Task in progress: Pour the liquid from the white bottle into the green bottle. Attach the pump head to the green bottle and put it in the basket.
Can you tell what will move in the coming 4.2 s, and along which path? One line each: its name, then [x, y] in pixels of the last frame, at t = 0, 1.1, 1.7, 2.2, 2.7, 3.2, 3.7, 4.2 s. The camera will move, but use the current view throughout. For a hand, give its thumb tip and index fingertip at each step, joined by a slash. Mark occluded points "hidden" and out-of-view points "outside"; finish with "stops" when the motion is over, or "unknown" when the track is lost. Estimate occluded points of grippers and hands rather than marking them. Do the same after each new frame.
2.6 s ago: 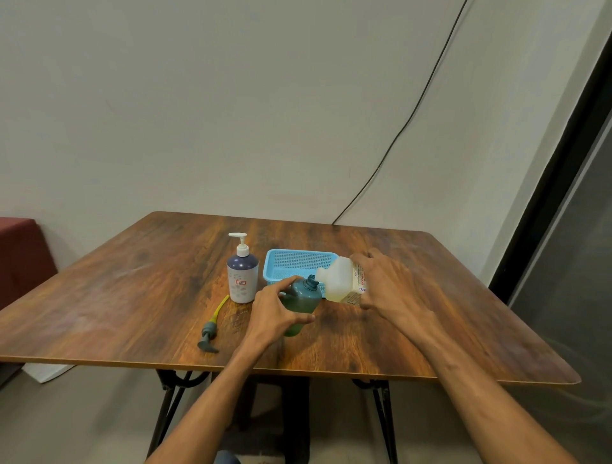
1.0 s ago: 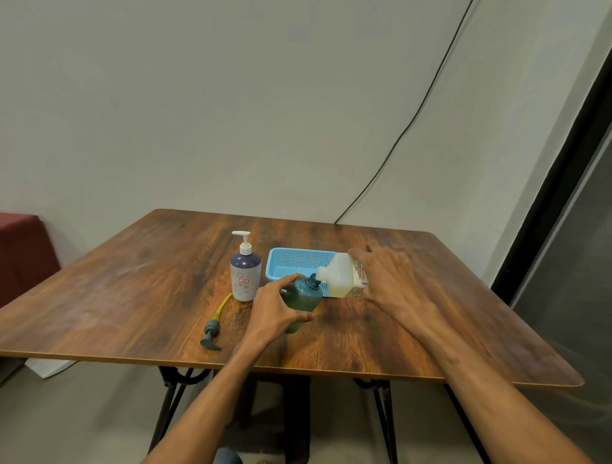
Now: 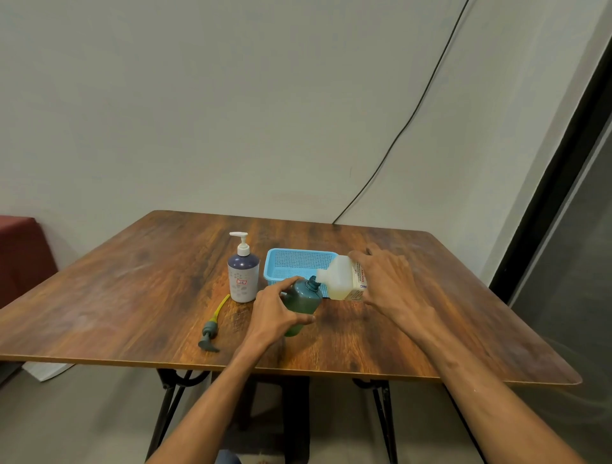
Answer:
white translucent refill bottle: [347, 278] [363, 303] stops
green bottle: [302, 302] [289, 303] [289, 309] stops
green pump head with yellow tube: [209, 328] [209, 328] [209, 328] [209, 328] [209, 328] [209, 327] [200, 320] [237, 252]
left hand: [315, 316]/[299, 276] [305, 309]/[277, 279] [306, 318]/[280, 284] [306, 322]/[277, 284] [238, 324]/[218, 298] [224, 330]/[210, 320] [211, 323]/[204, 308] [247, 255]/[233, 239]
right hand: [354, 290]/[349, 253] [344, 311]/[376, 289] [343, 313]/[381, 288] [359, 306]/[394, 295] [281, 316]/[314, 295] [269, 316]/[301, 296] stops

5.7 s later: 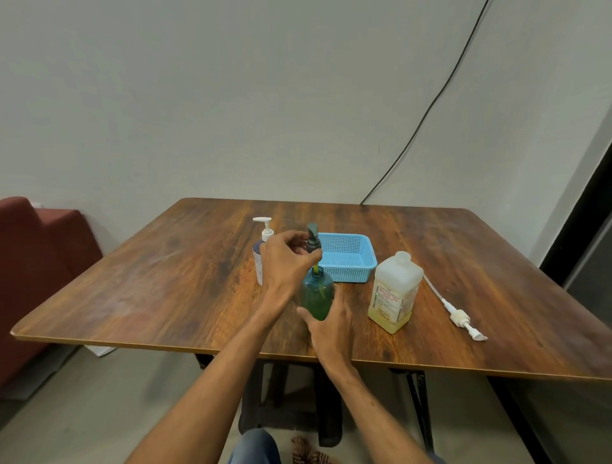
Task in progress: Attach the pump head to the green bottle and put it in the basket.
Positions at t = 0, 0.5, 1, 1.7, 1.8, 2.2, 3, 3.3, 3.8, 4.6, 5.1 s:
green pump head with yellow tube: [314, 245] [316, 266] stops
left hand: [320, 249]/[311, 235] [322, 272]/[313, 258] [332, 270]/[313, 257] [319, 269]/[313, 251] [324, 269]/[315, 255] [317, 272]/[323, 257] [321, 270]/[323, 257] [327, 269]/[315, 258] [320, 273]/[324, 260] [325, 272]/[315, 253] [322, 272]/[319, 254]

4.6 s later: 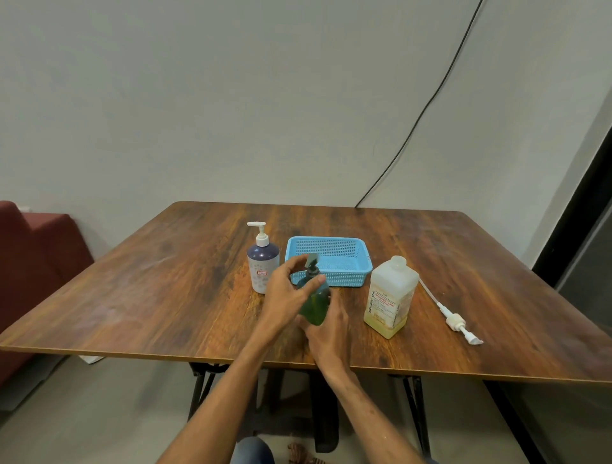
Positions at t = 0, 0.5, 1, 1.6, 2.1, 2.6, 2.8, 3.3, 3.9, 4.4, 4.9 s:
green bottle: [315, 300] [314, 301] [314, 300] [314, 301] [315, 300] [315, 300] [315, 301] [315, 299] [316, 256] [310, 245] [305, 252]
green pump head with yellow tube: [312, 269] [313, 269] [314, 267] [314, 269] [314, 269] [313, 268] [314, 269] [313, 269] [319, 226] [313, 218] [306, 228]
left hand: [321, 277]/[310, 258] [317, 277]/[315, 259] [313, 276]/[321, 264] [315, 278]/[320, 265] [318, 277]/[317, 262] [320, 277]/[314, 261] [318, 278]/[316, 261] [314, 283]/[305, 259] [285, 258]/[282, 244] [283, 261]/[282, 249] [279, 262]/[279, 250]
right hand: [295, 314]/[324, 284] [295, 314]/[323, 285] [294, 315]/[323, 285] [294, 315]/[322, 286] [295, 313]/[323, 283] [294, 312]/[323, 281] [294, 313]/[322, 285] [297, 315]/[318, 283] [295, 264]/[323, 242] [295, 250]/[317, 233] [290, 259]/[315, 240]

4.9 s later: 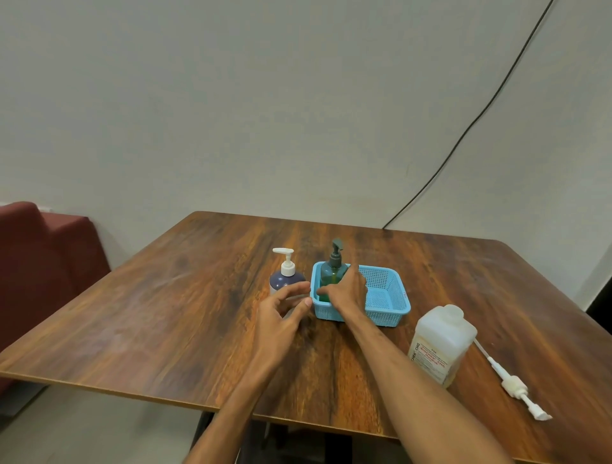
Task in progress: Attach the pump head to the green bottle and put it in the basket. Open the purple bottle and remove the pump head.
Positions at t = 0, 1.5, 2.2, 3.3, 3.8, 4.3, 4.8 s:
purple bottle with white label: [286, 290] [288, 300] [341, 347] [345, 346] stops
white pump head with short tube: [288, 266] [287, 267] [345, 313] [352, 311] stops
left hand: [308, 300]/[308, 285] [288, 295]/[276, 268] [355, 350]/[326, 312] [365, 317]/[359, 294] [359, 318]/[358, 294] [355, 317]/[353, 297] [357, 318]/[353, 296]
right hand: [316, 290]/[344, 269] [278, 301]/[302, 272] [331, 356]/[359, 312] stops

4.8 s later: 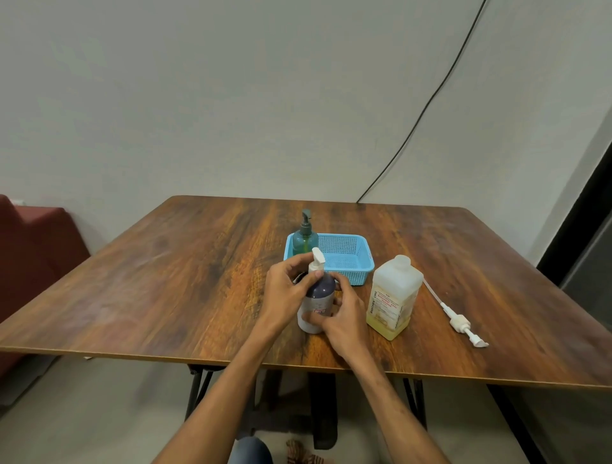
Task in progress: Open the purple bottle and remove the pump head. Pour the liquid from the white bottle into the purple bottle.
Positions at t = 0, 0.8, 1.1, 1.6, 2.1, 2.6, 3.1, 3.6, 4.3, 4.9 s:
white translucent refill bottle: [394, 298] [394, 298] [394, 298] [394, 298] [394, 298] [394, 298] [394, 298] [393, 297] [402, 267] [409, 262]
purple bottle with white label: [317, 302] [314, 300] [315, 300] [315, 300] [314, 300] [314, 300] [313, 301] [315, 296] [343, 283] [353, 281]
white pump head with short tube: [317, 265] [261, 213] [248, 259] [245, 307] [244, 307] [252, 312] stops
left hand: [320, 271]/[316, 254] [275, 219]/[258, 205] [259, 261]/[247, 247] [255, 306]/[253, 298] [256, 308]/[252, 300] [264, 315]/[249, 294] [314, 313]/[283, 274] [342, 304]/[302, 269] [364, 301]/[333, 262] [370, 297]/[342, 256]
right hand: [300, 309]/[327, 271] [301, 314]/[327, 274] [302, 314]/[326, 274] [303, 314]/[328, 274] [303, 314]/[328, 274] [300, 319]/[336, 272] [347, 298]/[371, 279] [374, 310]/[418, 278] [402, 298]/[414, 253] [431, 286]/[425, 242]

